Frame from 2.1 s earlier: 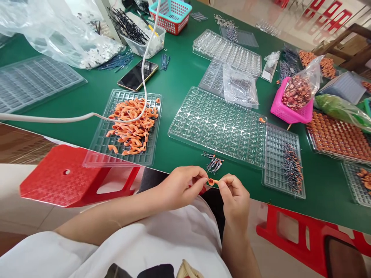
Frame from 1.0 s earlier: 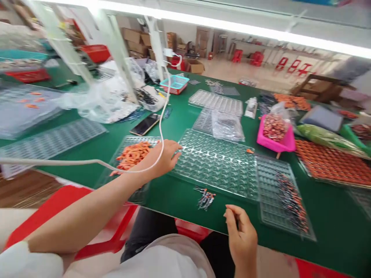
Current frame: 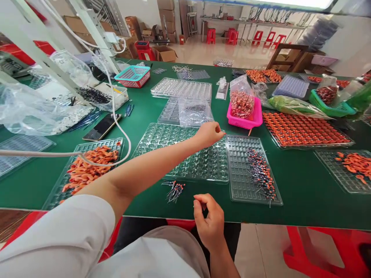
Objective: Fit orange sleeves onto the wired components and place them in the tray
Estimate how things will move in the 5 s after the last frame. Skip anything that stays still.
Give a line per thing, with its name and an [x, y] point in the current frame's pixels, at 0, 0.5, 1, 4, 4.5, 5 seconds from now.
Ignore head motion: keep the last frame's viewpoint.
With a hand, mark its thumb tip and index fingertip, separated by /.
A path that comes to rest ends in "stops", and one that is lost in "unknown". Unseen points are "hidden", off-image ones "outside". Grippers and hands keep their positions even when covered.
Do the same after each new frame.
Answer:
curved orange sleeve: [223, 132] [156, 189] [145, 193] hidden hidden [135, 195]
left hand: [222, 134]/[219, 136] [155, 192]/[164, 189] [148, 193]/[150, 192] unknown
right hand: [198, 203]/[194, 199] [189, 201]/[185, 198] [180, 194]/[176, 194] unknown

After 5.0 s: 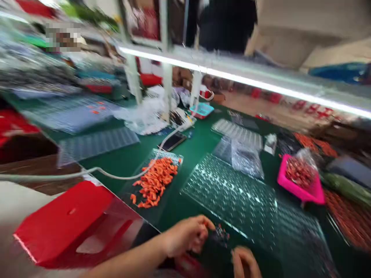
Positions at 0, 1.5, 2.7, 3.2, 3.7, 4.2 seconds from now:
curved orange sleeve: [204, 225] [220, 248] [221, 261] stops
thin wired component: hidden [228, 258] [225, 262] [224, 266] [224, 264] [223, 263]
left hand: [212, 229]/[215, 233] [224, 257]/[224, 248] [221, 263]/[228, 256] [221, 270]/[228, 264] [221, 267]/[229, 259] [223, 273]/[230, 254]
right hand: [217, 235]/[222, 223] [236, 272]/[235, 269] [228, 272]/[224, 265] [225, 272]/[226, 262] [227, 274]/[225, 267] [228, 271]/[226, 272]

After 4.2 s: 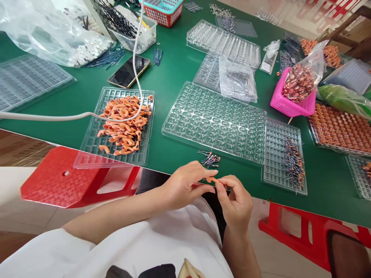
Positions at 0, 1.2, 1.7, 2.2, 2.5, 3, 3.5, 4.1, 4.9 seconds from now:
large clear plastic tray: [216, 121] [216, 121] [216, 121] [216, 121] [216, 121] [216, 121] [216, 121] [216, 121] [210, 127]
curved orange sleeve: [212, 180] [208, 177] [117, 122] hidden hidden hidden hidden hidden hidden
thin wired component: [213, 180] [209, 177] [119, 122] hidden hidden hidden hidden hidden hidden
left hand: [214, 187]/[220, 173] [209, 186]/[209, 171] [130, 117]/[136, 116] [108, 88]/[111, 87] [168, 156]/[175, 144] [203, 166]/[208, 155] [189, 157]/[195, 152] [184, 152]/[188, 150] [173, 133]/[174, 139]

